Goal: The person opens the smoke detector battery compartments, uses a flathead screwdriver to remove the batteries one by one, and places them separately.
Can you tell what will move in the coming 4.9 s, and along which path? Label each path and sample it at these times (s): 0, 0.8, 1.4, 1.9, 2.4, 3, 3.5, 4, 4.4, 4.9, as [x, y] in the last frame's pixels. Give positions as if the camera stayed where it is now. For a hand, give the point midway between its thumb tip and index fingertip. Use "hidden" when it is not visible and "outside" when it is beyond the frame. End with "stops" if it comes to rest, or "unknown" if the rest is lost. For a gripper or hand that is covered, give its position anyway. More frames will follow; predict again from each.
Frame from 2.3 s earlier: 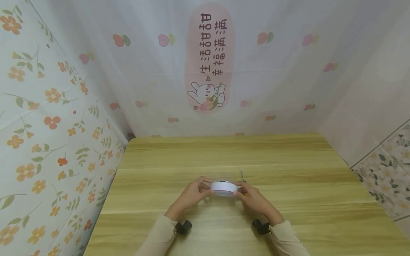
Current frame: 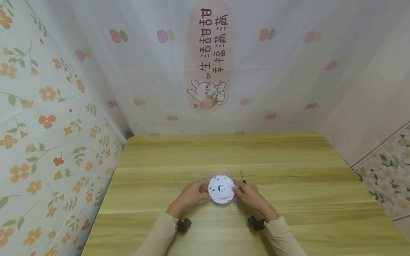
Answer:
right hand: [234, 185] [233, 186] [233, 186] [233, 186] [234, 186] [233, 186] [229, 183] [224, 186] [223, 188] [221, 189]

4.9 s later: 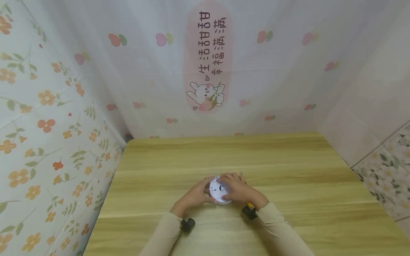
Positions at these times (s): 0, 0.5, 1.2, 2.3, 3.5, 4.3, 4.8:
white cover plate: [220, 188] [220, 189] [220, 187] [247, 183] [258, 185] stops
right hand: [222, 191] [221, 191] [223, 189] [248, 183] [262, 186] [261, 185] [259, 183]

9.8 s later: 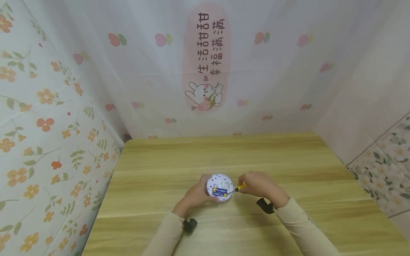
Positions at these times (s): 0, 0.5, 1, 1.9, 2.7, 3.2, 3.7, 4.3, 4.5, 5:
yellow-handled screwdriver: [240, 188] [237, 187] [240, 189] [246, 193] [246, 195] stops
blue and yellow battery: [219, 194] [220, 194] [225, 189] [224, 188] [224, 189] [224, 191] [227, 189] [228, 182] [226, 182] [224, 182]
left hand: [218, 188] [218, 188] [218, 189] [217, 188] [217, 188] [214, 185] [212, 182] [212, 182] [214, 184] [215, 189]
right hand: [243, 191] [241, 190] [244, 192] [248, 196] [248, 198] stops

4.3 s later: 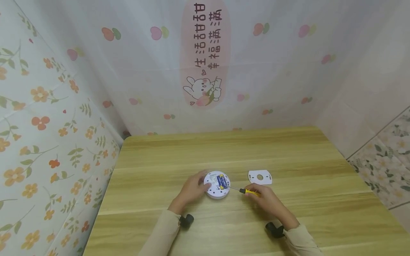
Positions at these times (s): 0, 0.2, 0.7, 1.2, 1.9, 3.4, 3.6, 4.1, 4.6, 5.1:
yellow-handled screwdriver: [246, 191] [245, 192] [243, 191] [243, 187] [239, 183] [240, 182] [241, 183] [243, 186] stops
blue and yellow battery: [224, 181] [222, 181] [220, 181] [220, 181] [219, 181] [219, 178] [219, 177] [207, 148] stops
left hand: [212, 178] [213, 180] [214, 185] stops
right hand: [247, 195] [246, 195] [246, 194] [246, 190] [242, 185] [242, 185] [244, 186] [246, 189] stops

